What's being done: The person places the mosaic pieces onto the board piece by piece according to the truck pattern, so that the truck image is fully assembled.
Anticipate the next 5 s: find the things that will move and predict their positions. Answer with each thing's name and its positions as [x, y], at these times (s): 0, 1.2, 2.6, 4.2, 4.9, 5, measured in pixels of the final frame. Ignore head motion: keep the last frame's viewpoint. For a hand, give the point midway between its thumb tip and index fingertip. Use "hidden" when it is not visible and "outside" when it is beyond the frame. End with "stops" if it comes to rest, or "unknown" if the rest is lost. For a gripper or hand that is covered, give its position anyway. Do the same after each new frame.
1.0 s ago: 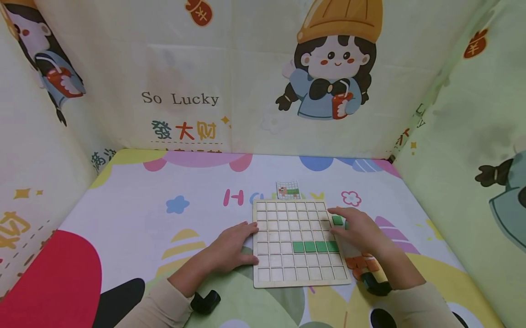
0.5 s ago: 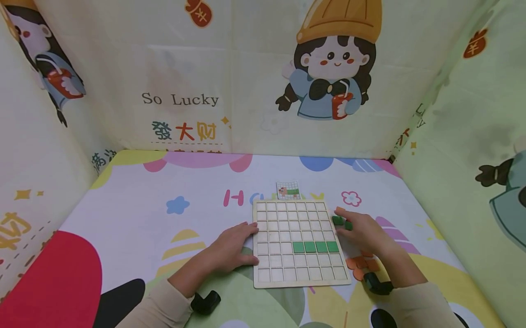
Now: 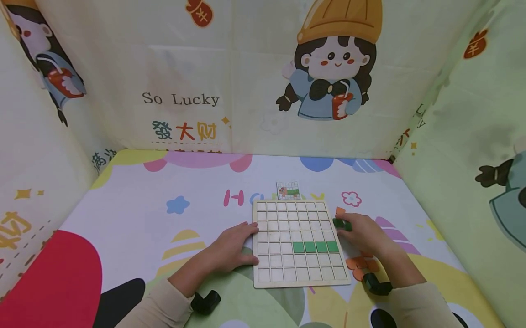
green square tile: [339, 223] [341, 228] [320, 228] [299, 235] stops
right hand: [337, 227] [340, 233] [320, 231] [299, 238] stops

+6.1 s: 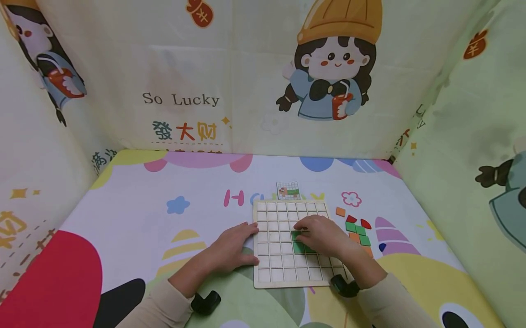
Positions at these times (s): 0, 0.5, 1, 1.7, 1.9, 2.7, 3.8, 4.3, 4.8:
green square tile: [351, 227] [351, 227] [351, 227] [351, 228] [349, 228] [344, 226] [341, 223] [334, 222] [329, 223]
right hand: [296, 237] [315, 231] [339, 228] [347, 234] [344, 234] [345, 230] [340, 227] [334, 225] [329, 226]

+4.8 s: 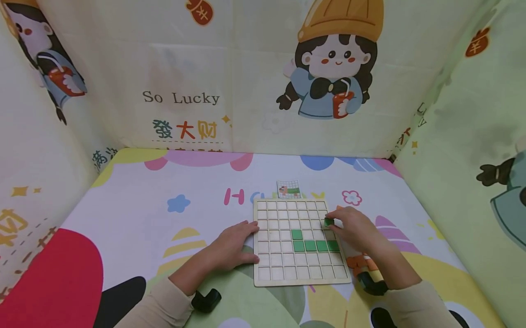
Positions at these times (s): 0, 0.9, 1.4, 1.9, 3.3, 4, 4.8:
green square tile: [329, 221] [315, 227] [310, 231] stops
right hand: [329, 225] [314, 231] [309, 235] [308, 236] [311, 231] [343, 227] [358, 233]

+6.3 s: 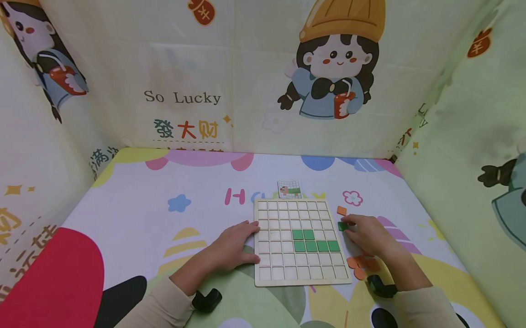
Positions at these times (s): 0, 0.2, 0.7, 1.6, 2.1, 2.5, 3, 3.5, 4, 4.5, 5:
green square tile: [343, 226] [344, 226] [343, 226] [339, 225] [334, 226] [328, 227] [323, 230] [320, 232] stops
right hand: [345, 230] [344, 230] [344, 230] [340, 230] [334, 231] [328, 232] [323, 234] [319, 235] stops

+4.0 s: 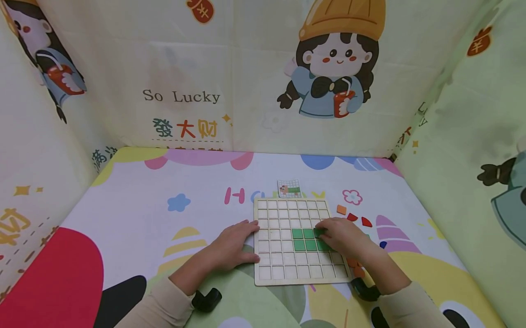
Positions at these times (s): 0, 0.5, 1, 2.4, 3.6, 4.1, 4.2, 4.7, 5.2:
green square tile: hidden hidden hidden hidden [364, 237] [364, 236] [364, 236] [359, 233] [351, 231]
right hand: [318, 235] [319, 236] [319, 236] [342, 226] [367, 240] [367, 241] [367, 240] [361, 239] [352, 237]

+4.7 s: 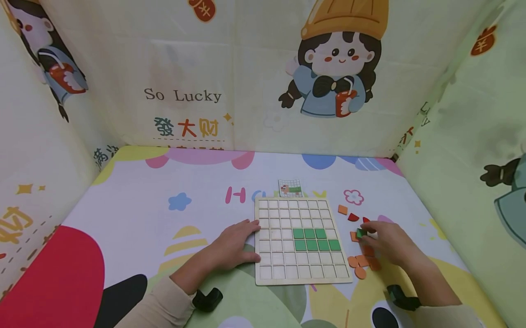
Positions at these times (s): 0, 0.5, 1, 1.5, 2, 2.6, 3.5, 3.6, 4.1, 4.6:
green square tile: [361, 233] [352, 231] [342, 231] [336, 234] [332, 232] stops
right hand: [362, 240] [353, 238] [343, 236] [336, 238] [332, 238] [331, 237] [336, 233] [340, 232] [357, 236] [364, 240]

